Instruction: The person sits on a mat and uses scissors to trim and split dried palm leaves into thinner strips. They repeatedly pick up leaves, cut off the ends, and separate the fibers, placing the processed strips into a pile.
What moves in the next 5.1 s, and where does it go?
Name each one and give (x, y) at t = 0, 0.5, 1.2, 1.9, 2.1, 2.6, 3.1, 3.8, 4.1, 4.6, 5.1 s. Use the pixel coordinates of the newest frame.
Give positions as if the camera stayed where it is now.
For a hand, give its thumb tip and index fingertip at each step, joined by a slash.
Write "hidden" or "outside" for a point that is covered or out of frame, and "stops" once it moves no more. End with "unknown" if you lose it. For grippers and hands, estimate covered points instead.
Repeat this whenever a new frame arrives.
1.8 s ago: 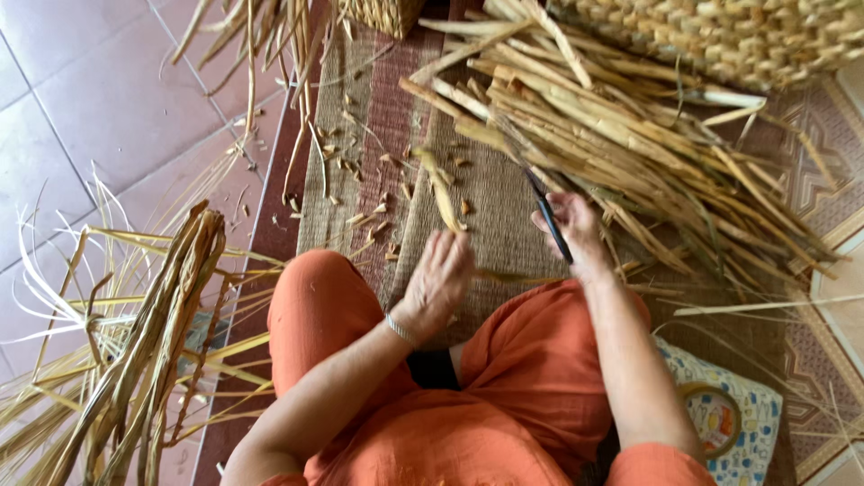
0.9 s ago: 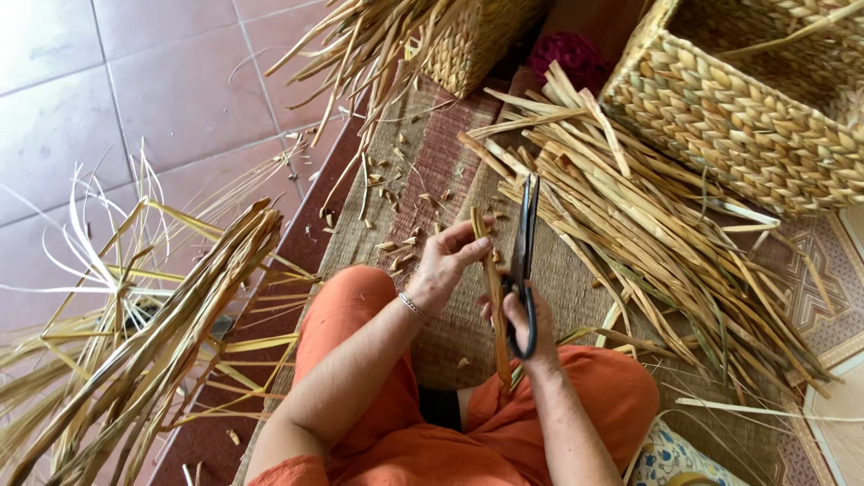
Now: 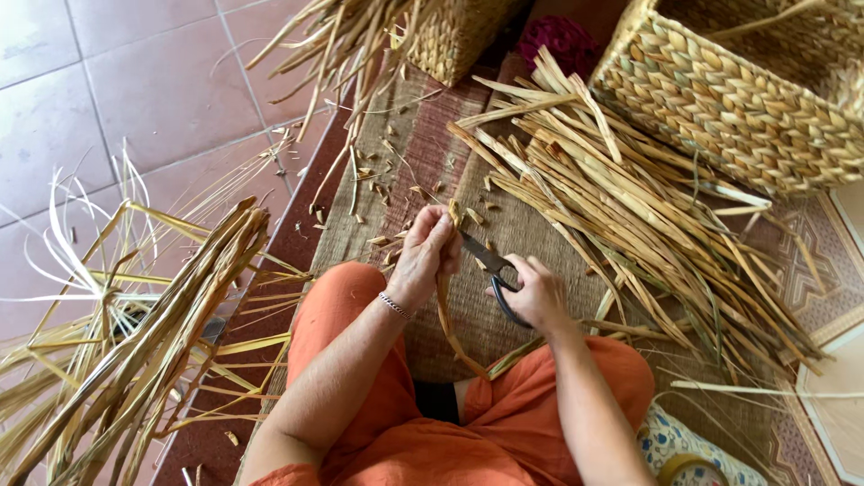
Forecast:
golden leaf strip with greenish tail: (450, 335) (445, 326) (441, 325) (450, 328) (458, 298) (464, 309) (481, 271) (470, 273) (461, 294) (461, 286) (454, 332)
long tan leaf strip: hidden (563, 217) (560, 225) (507, 250) (507, 257) (483, 260) (520, 268) (513, 264) (523, 291) (508, 270) (513, 270)
left hand: (446, 218)/(453, 220) (439, 216)/(450, 227) (440, 219)/(452, 229) (451, 215)/(456, 214) (400, 205)/(406, 187) (438, 224)/(446, 198) (464, 257)/(491, 227) (476, 254)/(477, 236) (471, 281)/(489, 252) (475, 268)/(475, 255) (482, 275)/(496, 256)
right hand: (488, 295)/(502, 262) (549, 226)/(549, 227) (557, 234)/(566, 243) (568, 287)/(578, 302) (571, 286)/(582, 294) (492, 277)/(482, 274) (542, 280)/(530, 294) (535, 275)/(522, 270) (540, 282)/(526, 299) (530, 286)/(527, 289) (538, 269)/(533, 259)

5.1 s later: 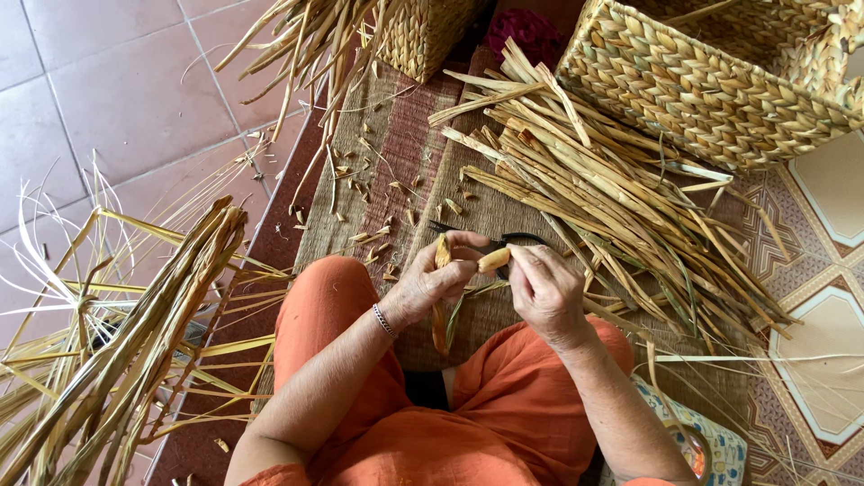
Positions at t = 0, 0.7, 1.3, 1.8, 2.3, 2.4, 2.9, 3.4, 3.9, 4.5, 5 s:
black scissors: (494, 244) (494, 244) (494, 244) (494, 244) (492, 249) (492, 249) (472, 255) (459, 260) (456, 264) (476, 241) (479, 245)
golden leaf strip with greenish tail: (440, 324) (448, 338) (439, 337) (436, 329) (428, 325) (420, 323) (412, 318) (416, 323) (425, 324) (419, 329) (409, 317)
long tan leaf strip: (495, 259) (489, 269) (494, 234) (466, 263) (491, 321) (488, 323) (480, 337) (477, 346) (482, 355) (485, 340) (484, 309)
left hand: (465, 266)/(479, 247) (473, 285)/(487, 256) (460, 244)/(468, 225) (416, 203)/(426, 209) (409, 207)/(423, 203) (413, 207)/(423, 206) (427, 210)/(434, 210) (434, 212)/(435, 211) (447, 225)/(451, 229) (414, 206)/(421, 212) (428, 215)/(444, 220)
right hand: (519, 257)/(514, 247) (505, 261)/(500, 260) (508, 247)/(506, 244) (483, 277)/(473, 288) (515, 262)/(508, 250) (520, 265)/(509, 248) (480, 275)/(496, 249) (458, 284)/(470, 256) (449, 287)/(468, 256) (474, 263)/(487, 237) (521, 209)/(522, 207)

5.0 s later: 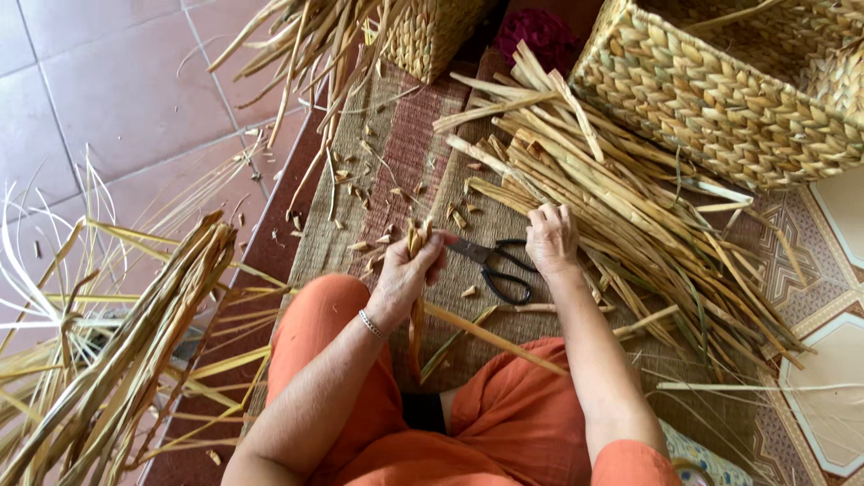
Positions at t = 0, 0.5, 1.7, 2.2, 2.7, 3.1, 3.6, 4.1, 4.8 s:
golden leaf strip with greenish tail: (414, 344) (419, 350) (425, 354) (422, 357) (425, 356) (421, 367) (419, 362) (428, 370) (419, 383)
long tan leaf strip: (493, 337) (492, 332) (501, 317) (493, 343) (487, 328) (487, 324) (470, 302) (514, 326) hidden
green-tinged leaf strip: (551, 224) (515, 231) (526, 295) (503, 289) (507, 288) (491, 284) (500, 302) (498, 290) (473, 292)
left hand: (437, 238)/(453, 242) (433, 230)/(446, 225) (458, 274)/(471, 255) (463, 276)/(467, 254) (472, 281)/(473, 294) (453, 264)/(459, 251) (463, 301)/(474, 276) (479, 295)/(482, 290) (482, 297)/(484, 257)
right hand: (530, 224)/(532, 222) (523, 232)/(521, 234) (545, 294)/(535, 302) (519, 290)/(517, 276) (527, 273)/(525, 270) (513, 284)/(505, 275) (521, 302)/(512, 307) (523, 269)/(519, 265) (487, 295)/(486, 264)

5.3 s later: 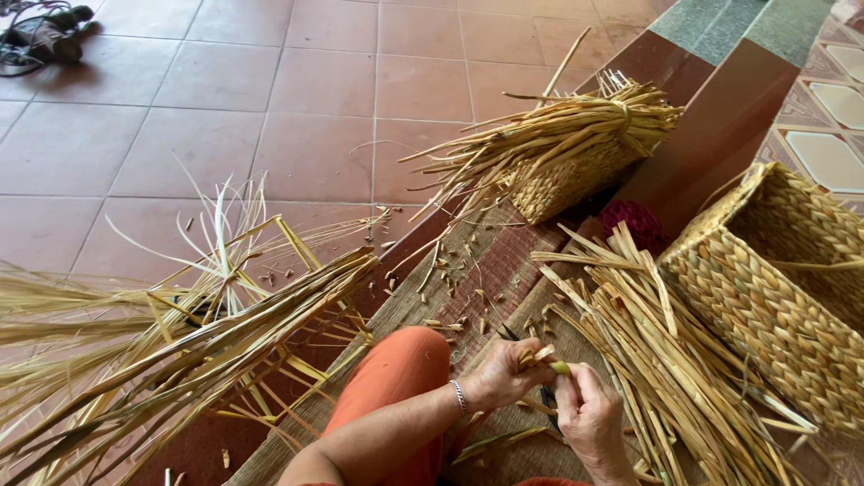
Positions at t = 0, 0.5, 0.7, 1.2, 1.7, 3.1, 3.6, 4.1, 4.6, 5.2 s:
black scissors: (537, 378) (537, 378) (537, 378) (537, 378) (537, 378) (562, 366) (586, 380) (561, 359) (573, 357) (565, 370)
golden leaf strip with greenish tail: (466, 432) (458, 404) (476, 409) (473, 406) (464, 409) (470, 407) (468, 392) stops
long tan leaf strip: hidden (516, 381) (523, 386) (512, 378) (509, 377) (536, 394) (532, 403) (498, 384) (533, 425) (507, 421)
green-tinged leaf strip: (559, 367) (556, 341) (545, 321) (525, 337) (551, 411) (535, 403) (525, 432) (516, 436) (515, 439) (495, 429)
left hand: (554, 377)/(552, 369) (531, 323)/(535, 312) (514, 308)/(517, 290) (506, 298)/(511, 303) (489, 289)/(497, 296) (510, 298)/(508, 304) (518, 310)/(522, 310) (522, 320)/(524, 327) (514, 313)/(517, 324) (495, 291)/(499, 309)
right hand: (561, 372)/(561, 368) (572, 357)/(577, 350) (557, 343)/(556, 341) (540, 355)/(529, 377) (565, 417)/(552, 431) (550, 360)/(555, 357) (557, 388)/(561, 355) (530, 382)/(544, 351) (536, 369)/(548, 361) (557, 388)/(560, 392)

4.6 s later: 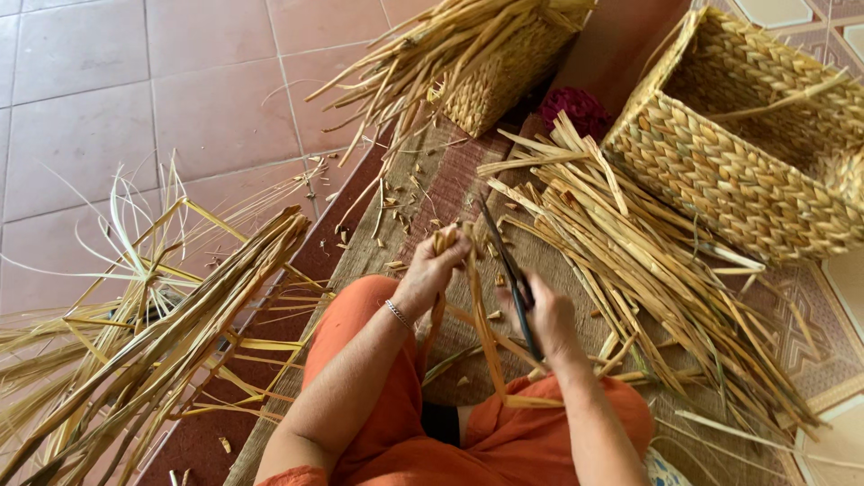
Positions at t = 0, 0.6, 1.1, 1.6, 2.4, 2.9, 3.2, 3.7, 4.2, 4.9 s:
long tan leaf strip: (506, 344) (479, 348) (472, 339) (472, 340) (469, 334) hidden hidden hidden hidden hidden
green-tinged leaf strip: (491, 362) (468, 360) (468, 354) (467, 357) (476, 360) (479, 376) (477, 377) (473, 371) stops
flat tan leaf strip: hidden (552, 241) (538, 215) (506, 230) (490, 265) (489, 263) (473, 267) (465, 272) (458, 282) (462, 311)
left hand: (466, 241)/(471, 251) (439, 224)/(448, 241) (456, 235)/(456, 225) (449, 222)/(453, 217) (456, 234)/(462, 222) (488, 268)/(490, 257) (472, 251)/(475, 258) (458, 238)/(465, 241) (458, 234)/(468, 232) (459, 244)/(465, 234)
right hand: (500, 290)/(513, 277) (534, 298)/(538, 300) (530, 218)/(536, 209) (511, 240)/(516, 247) (503, 277)/(496, 283) (500, 270)/(493, 278) (483, 270)/(474, 279) (466, 276)/(462, 281) (461, 287)/(461, 293) (530, 317)/(529, 293)

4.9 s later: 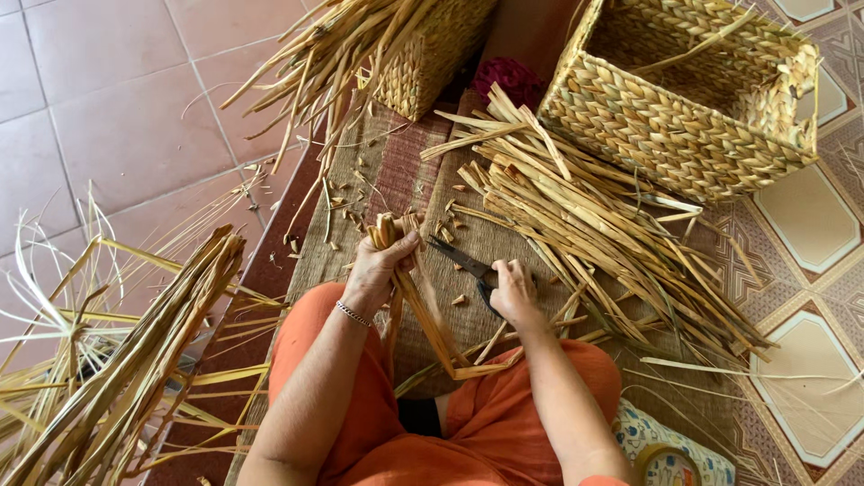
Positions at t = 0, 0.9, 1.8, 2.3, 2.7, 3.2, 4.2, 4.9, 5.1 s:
black scissors: (481, 273) (479, 264) (461, 247) (469, 258) stops
golden leaf strip with greenish tail: (393, 331) (391, 335) (394, 336) (391, 321) (388, 321) (392, 329) (390, 312) (387, 322) (385, 323)
green-tinged leaf strip: (443, 356) (436, 356) (441, 358) (441, 343) (443, 345) (443, 339) (434, 328) (433, 335) (431, 340)
thin tan leaf strip: (502, 225) (502, 225) (502, 225) (506, 217) (491, 226) (446, 263) (463, 297) hidden hidden
pale leaf strip: hidden hidden hidden hidden hidden hidden (550, 213) (472, 246) (469, 252)
left hand: (414, 234)/(419, 223) (416, 223)/(422, 227) (412, 223)/(420, 225) (382, 207)/(397, 217) (396, 212)/(407, 223) (398, 209)/(409, 219) (391, 210)/(400, 215) (401, 212)/(389, 211) (406, 216)/(404, 228)
right hand: (501, 292)/(496, 269) (471, 283)/(474, 258) (454, 271)/(467, 256) (508, 233)/(507, 236) (495, 227)/(500, 232) (454, 269)/(448, 272) (551, 215)/(556, 213) (482, 254)/(475, 243) (476, 256)/(476, 250)

